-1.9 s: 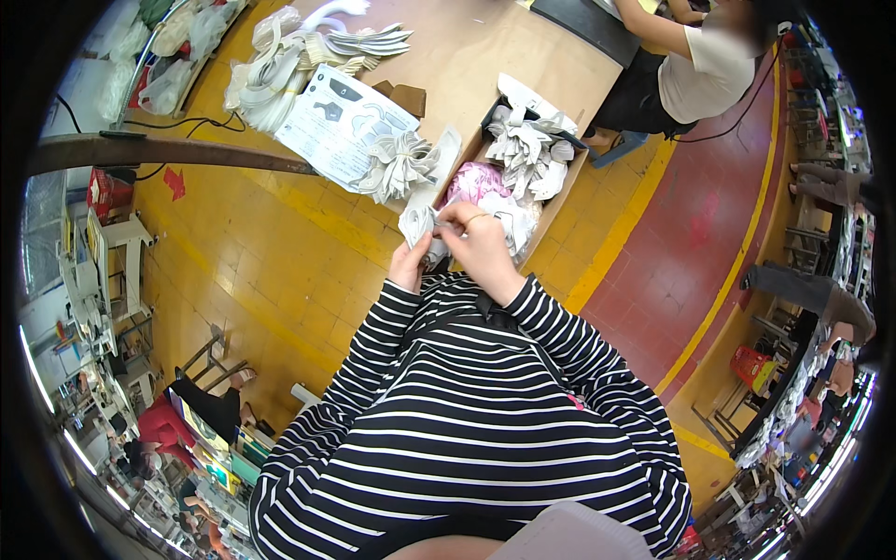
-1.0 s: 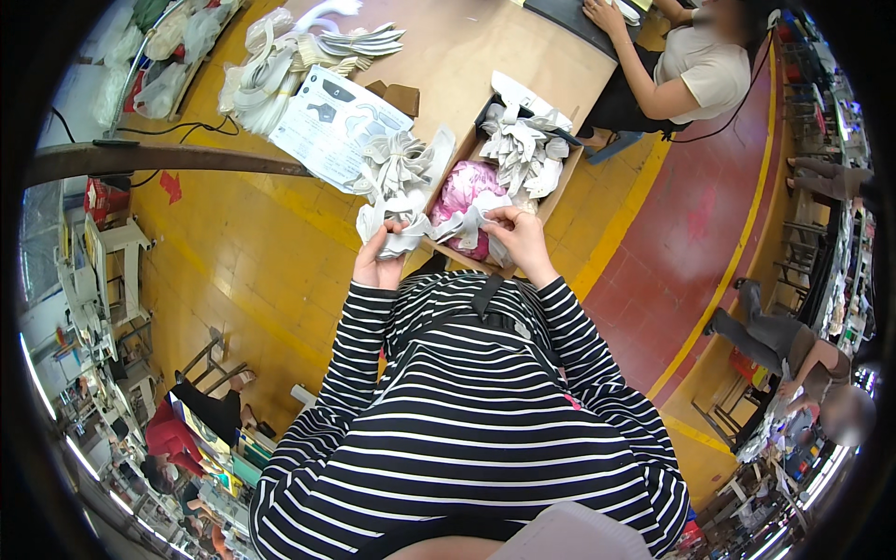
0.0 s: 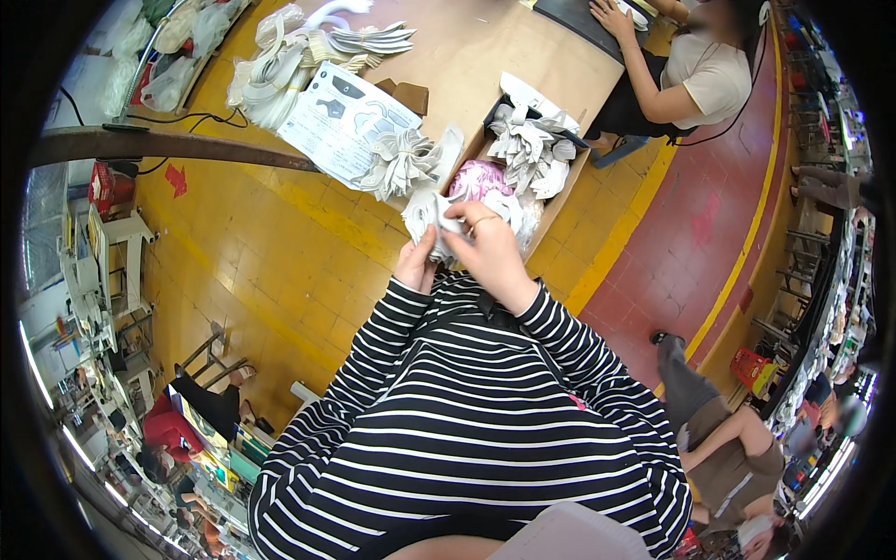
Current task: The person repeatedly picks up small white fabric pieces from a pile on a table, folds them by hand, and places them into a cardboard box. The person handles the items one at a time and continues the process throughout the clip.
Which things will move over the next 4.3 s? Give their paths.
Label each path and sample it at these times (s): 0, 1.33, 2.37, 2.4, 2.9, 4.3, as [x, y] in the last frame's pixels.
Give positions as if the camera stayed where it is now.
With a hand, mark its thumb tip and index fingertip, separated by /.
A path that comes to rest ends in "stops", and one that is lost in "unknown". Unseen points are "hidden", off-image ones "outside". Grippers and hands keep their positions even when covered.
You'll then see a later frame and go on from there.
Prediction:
bundle of white fabric pieces: [431, 224] [409, 238] [370, 236] [369, 235] [386, 231] [410, 226]
left hand: [425, 225]/[443, 221] [396, 233]/[414, 231] [358, 231]/[365, 225] [355, 230]/[362, 225] [374, 226]/[382, 220] [403, 220]/[413, 215]
right hand: [447, 231]/[453, 216] [500, 207]/[502, 204] [492, 222]/[488, 208] [492, 226]/[487, 210] [516, 199]/[518, 193] [522, 210]/[535, 194]

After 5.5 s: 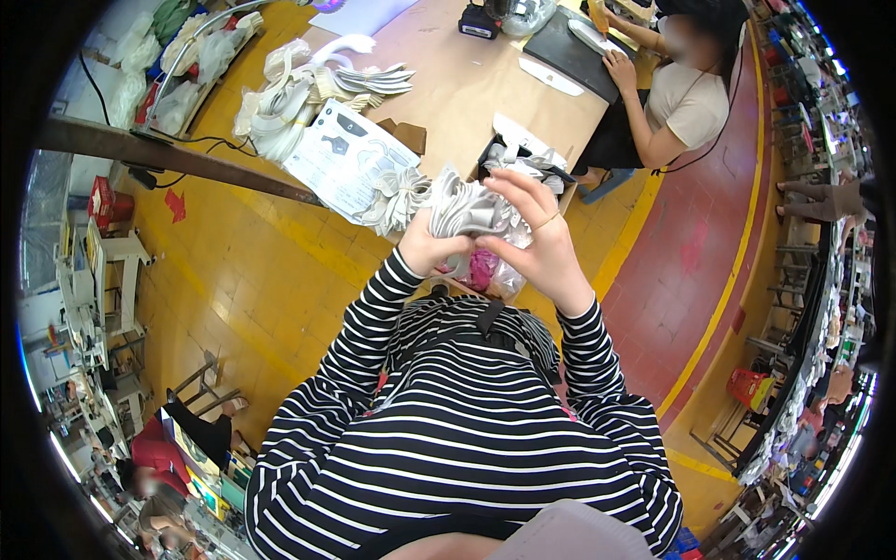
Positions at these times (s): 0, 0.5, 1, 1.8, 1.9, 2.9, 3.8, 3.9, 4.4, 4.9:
bundle of white fabric pieces: [465, 211] [465, 242] [460, 287] [464, 241] [472, 243] [459, 312] [462, 249] [458, 249] [466, 214] [466, 214]
bundle of white fabric strips: [540, 203] [540, 203] [540, 203] [540, 203] [540, 203] [540, 203] [540, 203] [545, 190] [530, 229] [490, 237]
left hand: [472, 244]/[479, 218] [446, 257]/[459, 214] [467, 327]/[479, 222] [477, 273]/[481, 232] [480, 279]/[485, 235] [469, 301]/[484, 281] [466, 255]/[439, 258] [460, 259]/[434, 262] [526, 267]/[526, 216] [494, 275]/[486, 263]
right hand: [485, 246]/[488, 186] [469, 258]/[472, 219] [459, 287]/[451, 271] [465, 269]/[475, 195] [464, 268]/[470, 196] [456, 292]/[441, 266] [542, 189]/[558, 190] [544, 190]/[557, 189] [536, 217]/[525, 192] [500, 256]/[504, 244]

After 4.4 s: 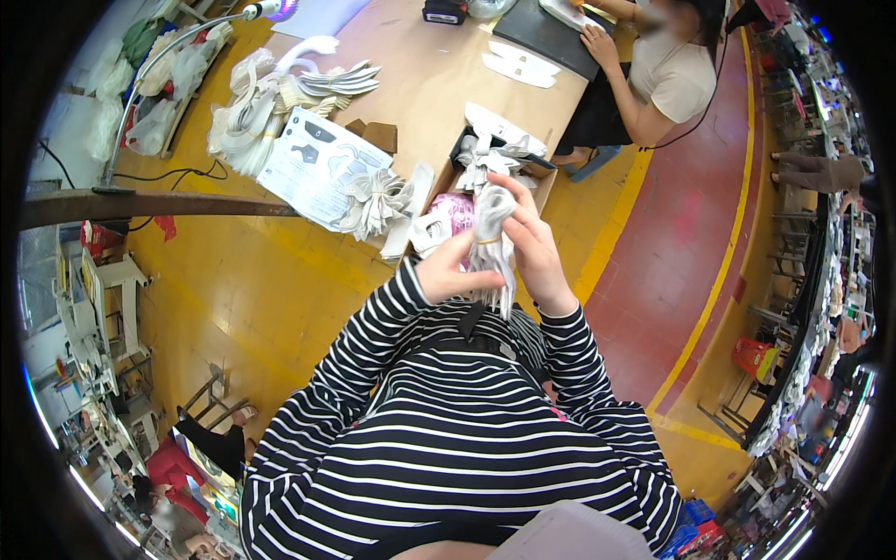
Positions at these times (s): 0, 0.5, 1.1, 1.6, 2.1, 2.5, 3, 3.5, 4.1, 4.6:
bundle of white fabric strips: [490, 244] [450, 250] [460, 289] [452, 276] [450, 252] [439, 261] [442, 259] [431, 263] [442, 237] [447, 239]
left hand: [500, 272]/[498, 215] [469, 280]/[462, 266] [460, 323]/[471, 316] [464, 309]/[473, 301] [467, 261]/[468, 228] [457, 262]/[468, 244] [461, 263]/[468, 240] [428, 239]/[475, 246] [449, 256]/[458, 228] [450, 265]/[459, 223]
right hand: [505, 220]/[492, 192] [471, 262]/[474, 250] [579, 218]/[500, 189] [610, 190]/[583, 146] [469, 244]/[478, 205] [465, 245]/[467, 211] [468, 247]/[472, 215] [491, 233]/[491, 204] [469, 246]/[474, 225] [473, 247]/[477, 233]

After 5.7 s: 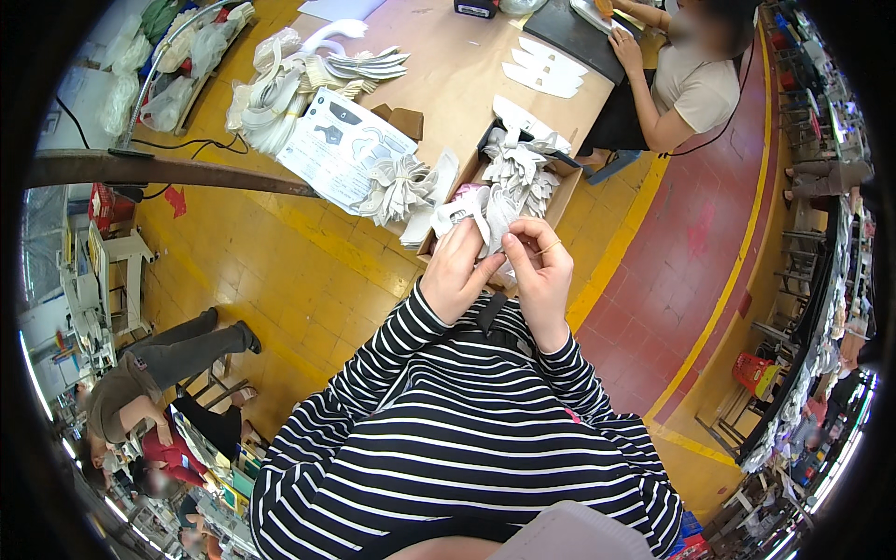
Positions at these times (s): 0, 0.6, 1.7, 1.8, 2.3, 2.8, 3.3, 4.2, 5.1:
bundle of white fabric strips: [490, 223] [480, 239] [484, 237] [481, 237] [489, 232] [478, 248] [447, 245] [429, 239] [479, 244]
left hand: [498, 258]/[493, 224] [481, 263]/[486, 240] [470, 246]/[475, 232] [477, 252]/[478, 230] [484, 272]/[479, 230] [478, 267]/[483, 238] [433, 230]/[465, 222] [435, 260]/[455, 220] [468, 266]/[499, 223]
right hand: [503, 239]/[508, 229] [487, 248]/[499, 228] [493, 242]/[504, 223] [492, 242]/[505, 222] [491, 246]/[506, 222] [500, 247]/[503, 233] [529, 216]/[521, 191] [536, 232]/[538, 229] [513, 226]/[509, 217]

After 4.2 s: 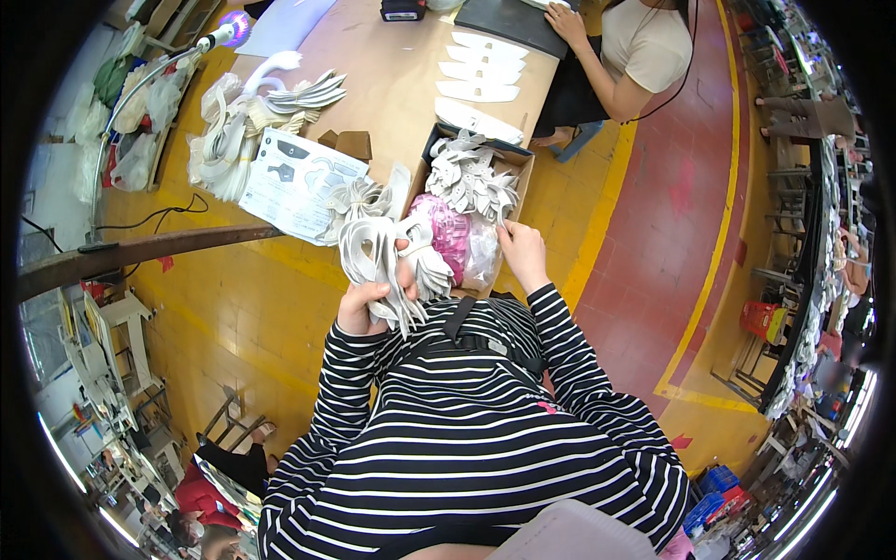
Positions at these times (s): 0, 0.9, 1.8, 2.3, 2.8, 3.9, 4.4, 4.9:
bundle of white fabric strips: [378, 266] [426, 264] [406, 259] [427, 284] [430, 278] [453, 293] [414, 287] [400, 266]
left hand: [385, 287]/[403, 241] [421, 285]/[448, 235] [407, 289]/[440, 213] [407, 298]/[451, 248] [412, 309]/[468, 249] [460, 315]/[470, 303] [405, 296]/[433, 294] [387, 266]/[415, 246]
right hand: [500, 229]/[503, 225] [457, 237]/[453, 228] [448, 277]/[436, 261] [436, 268]/[438, 248] [443, 258]/[450, 242] [433, 307]/[413, 260] [443, 332]/[456, 209] [453, 297]/[477, 201]

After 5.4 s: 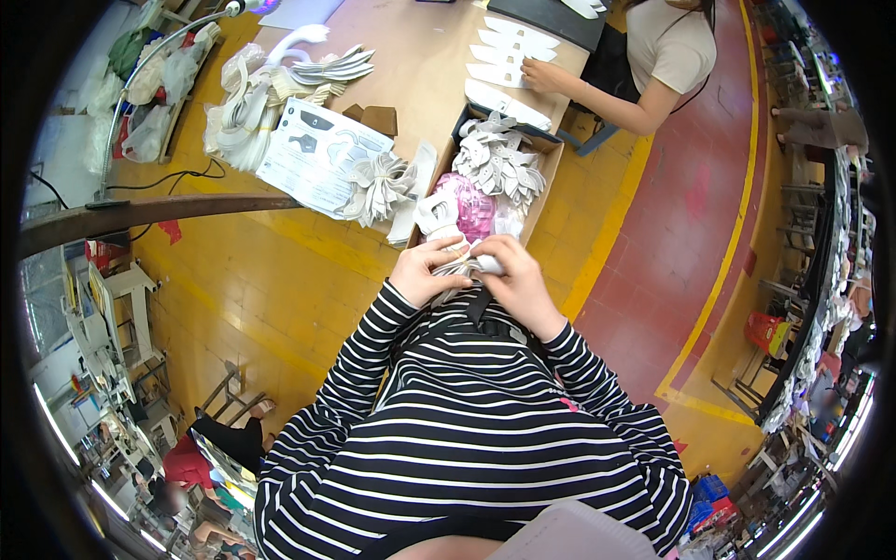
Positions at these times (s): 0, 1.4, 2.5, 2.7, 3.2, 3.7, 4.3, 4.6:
bundle of white fabric strips: [472, 263] [490, 237] hidden hidden hidden hidden hidden hidden
large bundle of white fabric straps: [498, 162] [495, 162] [458, 191] [454, 214] [449, 215] [474, 236] [438, 196] [483, 199]
left hand: [465, 279]/[468, 257] [434, 254]/[432, 230] [435, 182]/[466, 167] [430, 184]/[464, 172] [472, 236]/[462, 185] [489, 272]/[488, 204] [471, 222]/[443, 176] [497, 229]/[456, 172]
right hand: [485, 272]/[483, 253] [511, 180]/[526, 160] [449, 252]/[456, 209] [453, 274]/[440, 260] [482, 218]/[482, 209] [576, 188]/[521, 182] [470, 230]/[478, 172] [481, 207]/[488, 179]

